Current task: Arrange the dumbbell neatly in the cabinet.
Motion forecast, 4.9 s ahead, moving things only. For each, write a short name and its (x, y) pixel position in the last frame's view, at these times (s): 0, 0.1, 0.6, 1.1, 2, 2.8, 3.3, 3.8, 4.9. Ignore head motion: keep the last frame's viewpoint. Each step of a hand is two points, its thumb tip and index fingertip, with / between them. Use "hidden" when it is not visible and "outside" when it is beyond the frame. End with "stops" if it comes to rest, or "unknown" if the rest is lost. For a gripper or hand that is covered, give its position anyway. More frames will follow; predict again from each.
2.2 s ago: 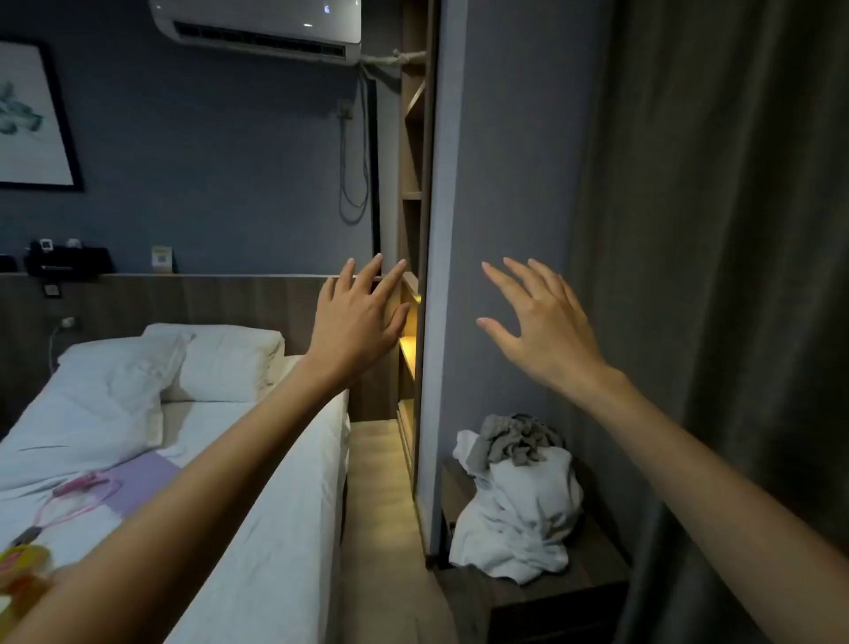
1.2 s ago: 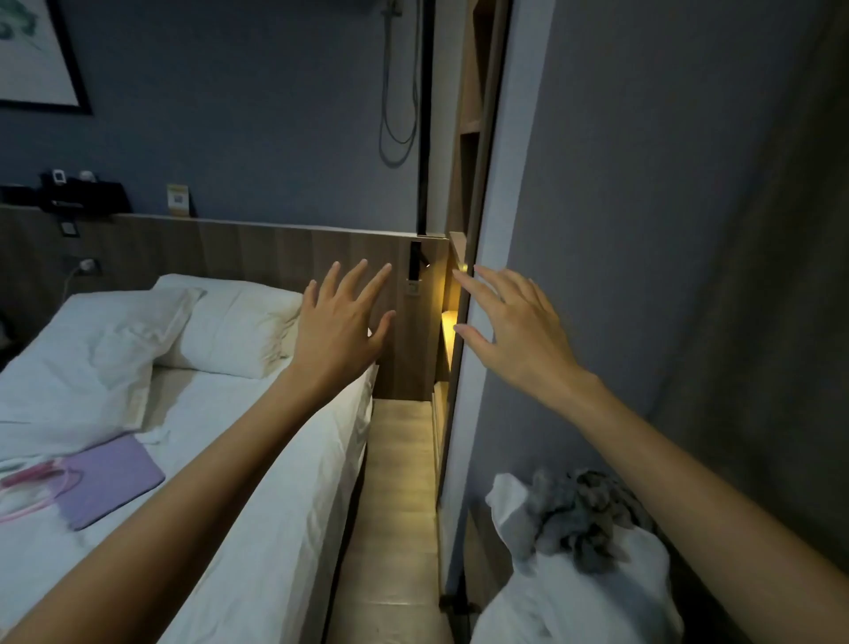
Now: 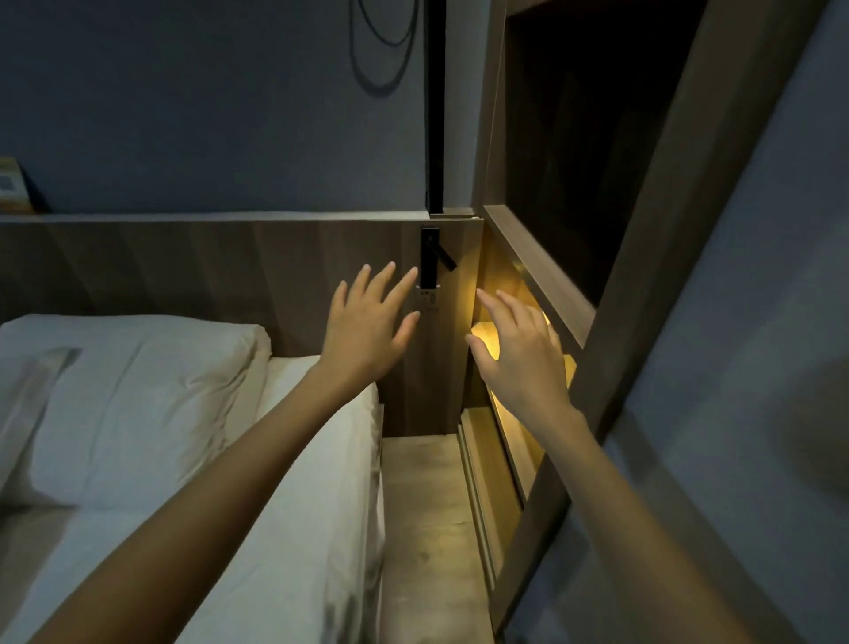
pink dumbbell: hidden hidden (544, 326) (544, 326) (544, 326) (544, 326) (540, 325) (530, 316) (536, 318)
left hand: (416, 309)/(412, 263) (416, 292)/(411, 252) (447, 277)/(449, 253) (478, 293)/(490, 277) (472, 341)/(483, 326) (518, 343)/(526, 329) (525, 338)/(531, 329) (507, 325)/(506, 314) (525, 337)/(523, 318)
right hand: (469, 332)/(483, 288) (467, 309)/(478, 272) (465, 302)/(470, 279) (489, 311)/(498, 295) (479, 367)/(494, 353) (526, 347)/(540, 334) (533, 341)/(544, 328) (516, 335)/(520, 318) (536, 342)/(544, 328)

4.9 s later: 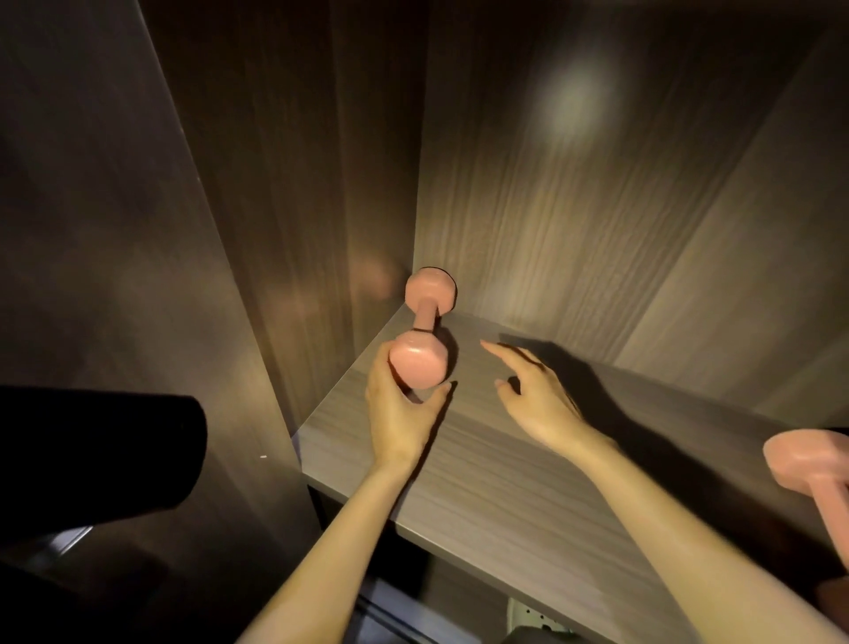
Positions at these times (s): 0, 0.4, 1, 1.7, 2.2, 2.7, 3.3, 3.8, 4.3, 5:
pink dumbbell: (424, 321) (460, 328) (455, 308) stops
pink dumbbell: (830, 509) (830, 509) (830, 509) (830, 509) (830, 509) (829, 522) (778, 555) (605, 475) (448, 396) (440, 338)
left hand: (457, 385)/(406, 342) (450, 383)/(457, 333) (463, 352)/(459, 313) (470, 400)/(467, 351) (718, 512)/(723, 444) (807, 534)/outside (718, 520)/(739, 496) (554, 472)/(571, 421) (399, 414)/(412, 361) (395, 363)/(397, 302)
right hand: (496, 380)/(483, 336) (478, 374)/(506, 330) (505, 338)/(501, 298) (549, 383)/(537, 331) (835, 568)/(847, 496) (840, 611)/outside outside (687, 562)/(682, 480) (511, 449)/(501, 394) (485, 380)/(484, 336)

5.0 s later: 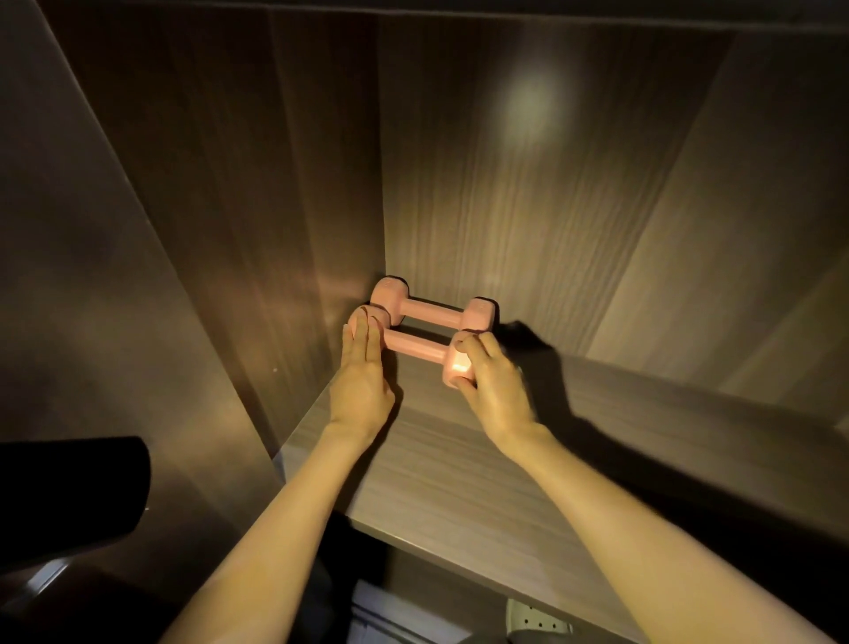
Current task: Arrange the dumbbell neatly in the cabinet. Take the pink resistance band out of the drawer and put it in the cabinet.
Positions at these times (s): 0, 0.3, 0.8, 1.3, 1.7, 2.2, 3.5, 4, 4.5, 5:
left hand: (373, 375)/(370, 316) (383, 364)/(370, 310) (510, 433)/(496, 353) outside/(786, 515) (838, 593)/(815, 495) unknown
right hand: (460, 384)/(456, 341) (466, 399)/(456, 343) (626, 486)/(623, 387) outside outside unknown

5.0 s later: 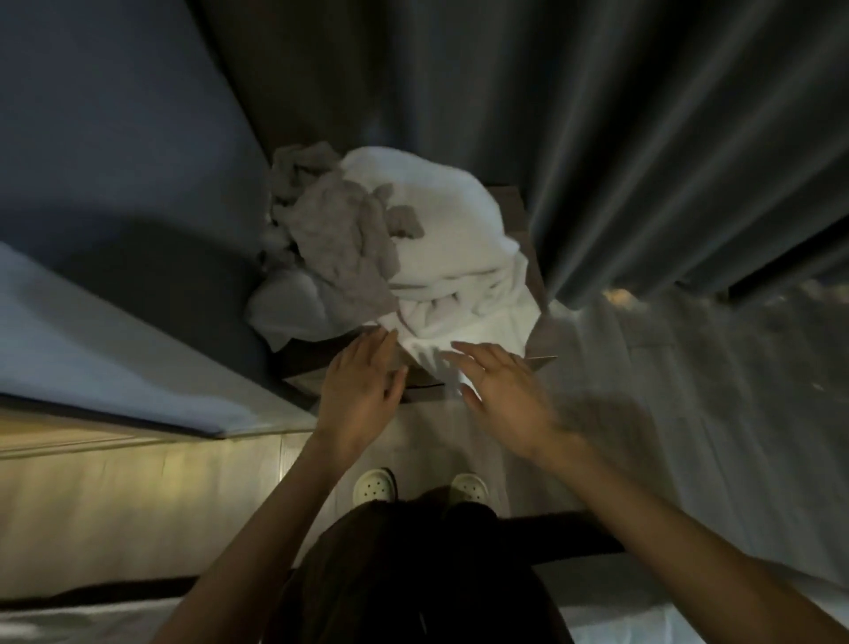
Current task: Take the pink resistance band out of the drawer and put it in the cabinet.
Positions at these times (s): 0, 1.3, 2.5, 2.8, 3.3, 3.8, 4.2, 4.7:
wooden nightstand drawer: (418, 373) (430, 408) (432, 445) (432, 445) (432, 445) (432, 445) (432, 445) (437, 479)
folded pink resistance band with printed label: hidden (398, 435) (398, 435) (382, 413) (387, 419) (374, 497) (412, 603) (405, 598)
pink resistance band with heart handles: hidden (439, 407) (428, 420) (416, 428) (414, 433) (373, 435) (363, 480) (338, 515)
pink resistance band with heart handles: hidden (396, 408) (405, 431) (396, 435) (392, 432) (356, 453) (317, 498) (306, 536)
left hand: (402, 371)/(391, 339) (383, 439)/(384, 399) (400, 446)/(384, 402) (391, 440)/(380, 415) (379, 432)/(380, 420) (344, 439)/(353, 413) (291, 491)/(296, 477) (284, 509)/(296, 505)
right hand: (464, 387)/(444, 354) (429, 472)/(417, 440) (436, 428)/(425, 412) (415, 410)/(405, 379) (410, 402)/(417, 383) (405, 452)/(412, 424) (434, 503)/(453, 475) (413, 518)/(428, 483)

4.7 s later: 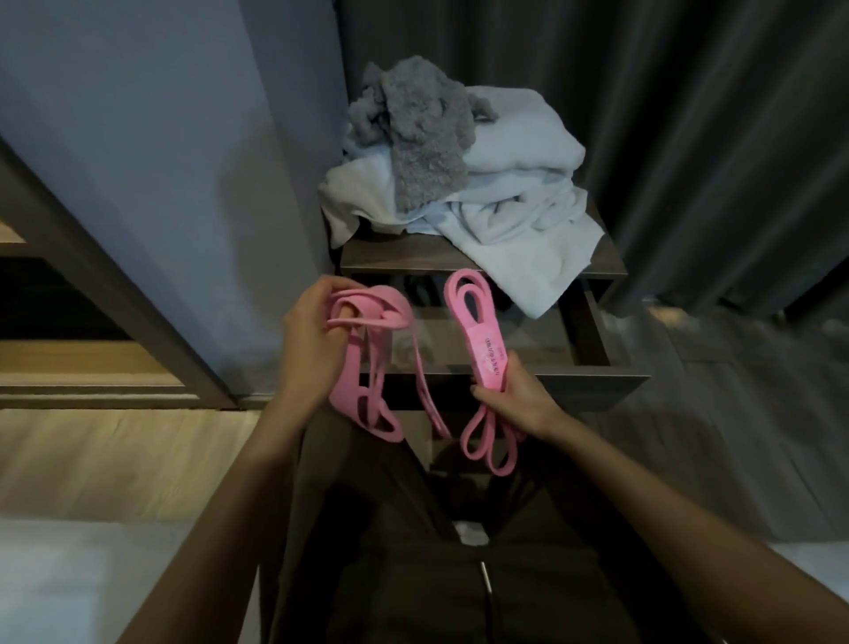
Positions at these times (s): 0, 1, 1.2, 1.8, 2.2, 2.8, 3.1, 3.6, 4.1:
wooden nightstand drawer: (497, 365) (484, 196) (488, 67) (488, 67) hidden hidden hidden hidden hidden
folded pink resistance band with printed label: (488, 361) (468, 221) (475, 162) outside hidden hidden hidden outside outside
pink resistance band with heart handles: (402, 325) (429, 277) (420, 254) (347, 115) outside outside outside outside outside
pink resistance band with heart handles: (365, 339) (405, 274) (395, 253) (291, 138) outside outside outside outside outside
left hand: (345, 308)/(362, 291) (397, 272)/(410, 254) (385, 254)/(397, 238) (256, 177)/(263, 104) outside outside outside outside outside
right hand: (472, 390)/(489, 362) (469, 314)/(476, 299) (481, 291)/(487, 269) (478, 95)/(458, 76) (144, 24)/(96, 1) outside outside outside outside

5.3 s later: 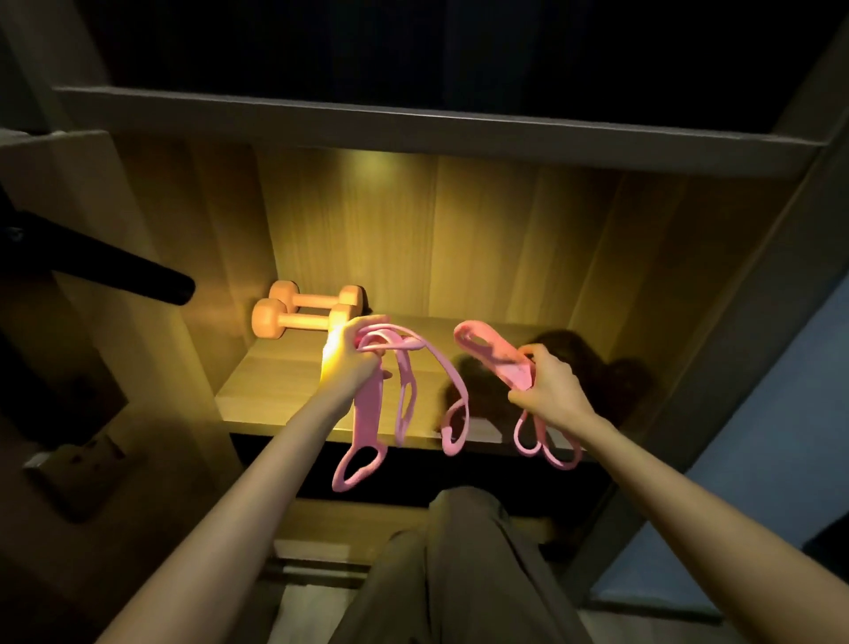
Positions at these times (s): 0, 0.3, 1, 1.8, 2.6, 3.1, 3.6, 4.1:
folded pink resistance band with printed label: (513, 369) (510, 340) (499, 317) stops
pink resistance band with heart handles: (432, 351) (445, 332) (448, 329) (471, 280) (489, 368) (490, 389) stops
pink resistance band with heart handles: (371, 378) (390, 350) (401, 353) (372, 351) (376, 331) (376, 319) (389, 296) (377, 371)
left hand: (371, 356)/(386, 320) (396, 335)/(403, 308) (416, 334)/(424, 317) (384, 322)/(401, 304) (382, 329)/(373, 312) (378, 311)/(380, 282) (365, 296)/(370, 297) (349, 330)/(368, 325)
right hand: (511, 396)/(520, 353) (509, 388)/(525, 351) (446, 348)/(452, 315) (492, 296)/(485, 301) (498, 386)/(505, 363) (404, 332)/(421, 301) (413, 328)/(412, 315) (396, 387)/(398, 394)

